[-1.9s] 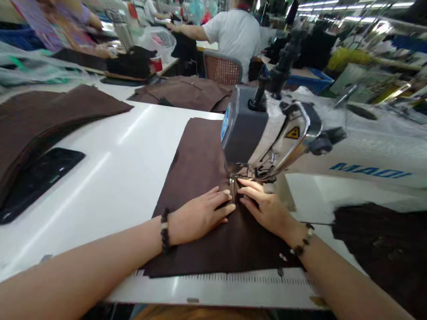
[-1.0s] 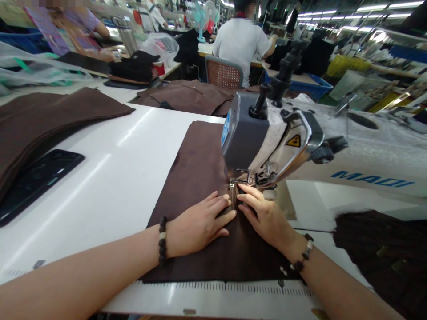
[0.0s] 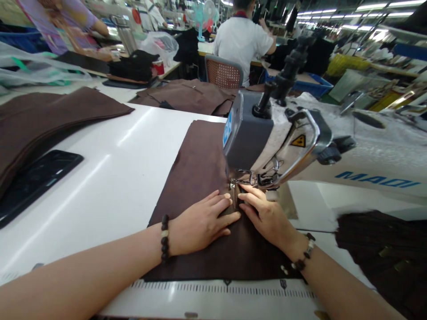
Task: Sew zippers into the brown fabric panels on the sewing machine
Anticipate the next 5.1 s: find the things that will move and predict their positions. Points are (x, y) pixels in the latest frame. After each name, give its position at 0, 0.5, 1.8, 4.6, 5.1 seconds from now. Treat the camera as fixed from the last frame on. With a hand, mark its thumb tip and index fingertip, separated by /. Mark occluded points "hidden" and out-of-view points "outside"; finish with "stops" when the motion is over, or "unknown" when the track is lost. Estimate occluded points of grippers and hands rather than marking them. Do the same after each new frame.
brown fabric panel with zipper: (220, 205) (219, 207) (219, 188) (304, 213) (304, 218)
left hand: (231, 231)/(242, 216) (232, 231)/(242, 212) (234, 211)/(235, 199) (225, 204)/(227, 204) (227, 207)/(230, 207)
right hand: (243, 204)/(236, 199) (243, 205)/(236, 198) (246, 188)/(241, 197) unknown

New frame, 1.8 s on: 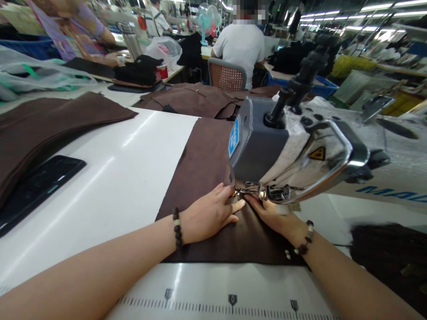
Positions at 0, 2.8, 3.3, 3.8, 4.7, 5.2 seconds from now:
brown fabric panel with zipper: (223, 196) (316, 226) (317, 232) (318, 225) (317, 223) (310, 206)
left hand: (239, 221)/(240, 207) (230, 213)/(232, 213) (232, 217)/(236, 216) (231, 195)/(234, 199) (236, 206)/(243, 208) (246, 200)/(249, 204)

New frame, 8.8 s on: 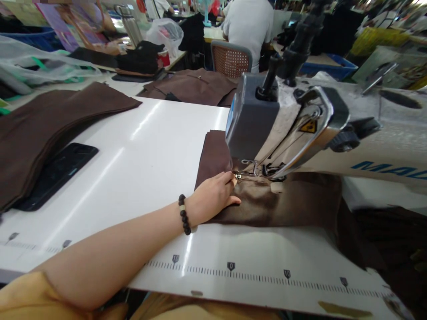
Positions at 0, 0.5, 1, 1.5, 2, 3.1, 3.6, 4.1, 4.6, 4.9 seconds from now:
left hand: (242, 204)/(236, 183) (242, 204)/(236, 184) (242, 211)/(237, 184) (240, 212)/(242, 190) (239, 214)/(238, 187) (240, 215)/(235, 184) stops

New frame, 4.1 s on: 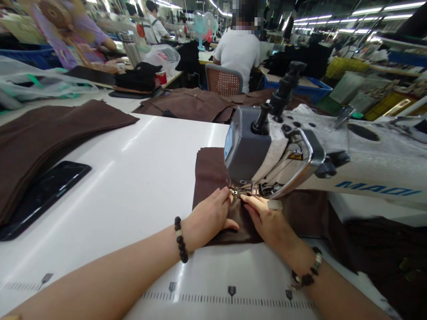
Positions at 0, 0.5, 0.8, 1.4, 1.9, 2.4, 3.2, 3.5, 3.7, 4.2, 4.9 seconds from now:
brown fabric panel with zipper: (282, 215) (282, 214) (282, 212) (281, 211) (284, 212) (282, 260) (270, 251) (270, 263) (271, 269) (267, 311) outside
left hand: (239, 232)/(234, 198) (240, 231)/(233, 197) (240, 229)/(232, 197) (240, 223)/(235, 192) (231, 210)/(231, 198) (244, 226)/(241, 199) (240, 226)/(240, 200) (237, 245)/(239, 220) outside/(244, 290) outside outside
right hand: (247, 204)/(239, 198) (247, 203)/(238, 198) (247, 201)/(238, 196) (248, 198)/(242, 198) (257, 212)/(249, 204) (247, 231)/(237, 214) (240, 230)/(235, 210) (248, 233)/(238, 216) (263, 256)/(247, 239) (258, 284)/(244, 262) outside

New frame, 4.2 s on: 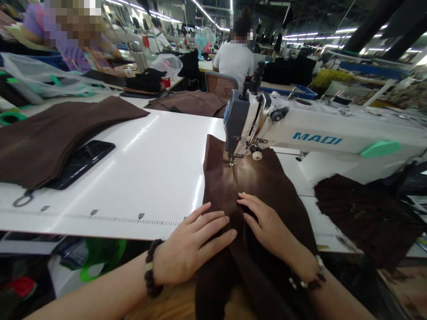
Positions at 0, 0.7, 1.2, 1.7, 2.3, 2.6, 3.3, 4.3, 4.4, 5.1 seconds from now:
brown fabric panel with zipper: (250, 220) (238, 236) (282, 248) (310, 223) (314, 195) (290, 202) (239, 236) (239, 230) (239, 229) (241, 224)
left hand: (215, 245)/(235, 233) (175, 255)/(199, 249) (282, 228)/(274, 226) (293, 190)/(281, 188) (250, 184)/(248, 181) (251, 234)/(245, 229) unknown
right hand: (246, 213)/(236, 204) (249, 262)/(235, 243) unknown

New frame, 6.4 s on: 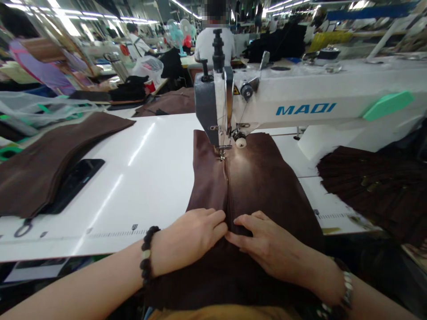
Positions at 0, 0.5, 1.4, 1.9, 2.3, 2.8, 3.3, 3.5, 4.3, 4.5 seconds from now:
brown fabric panel with zipper: (240, 222) (240, 220) (235, 216) (232, 216) (233, 214) (232, 216) (232, 218) (232, 218) (234, 211) (234, 209)
left hand: (220, 233)/(220, 238) (221, 235)/(215, 241) (222, 235)/(216, 240) (222, 236)/(215, 240) (221, 234)/(216, 239) (218, 234)/(219, 238) (220, 231)/(221, 236) (221, 232)/(223, 223) (228, 239)/(229, 203) (228, 238)/(229, 203)
right hand: (244, 244)/(224, 236) (240, 204)/(225, 192) (226, 195)/(221, 178) (226, 195)/(222, 178) (226, 196)/(220, 184) (226, 196)/(219, 185) (226, 197)/(220, 185) (227, 196)/(219, 185) (228, 179)/(224, 172) (228, 177)/(222, 169)

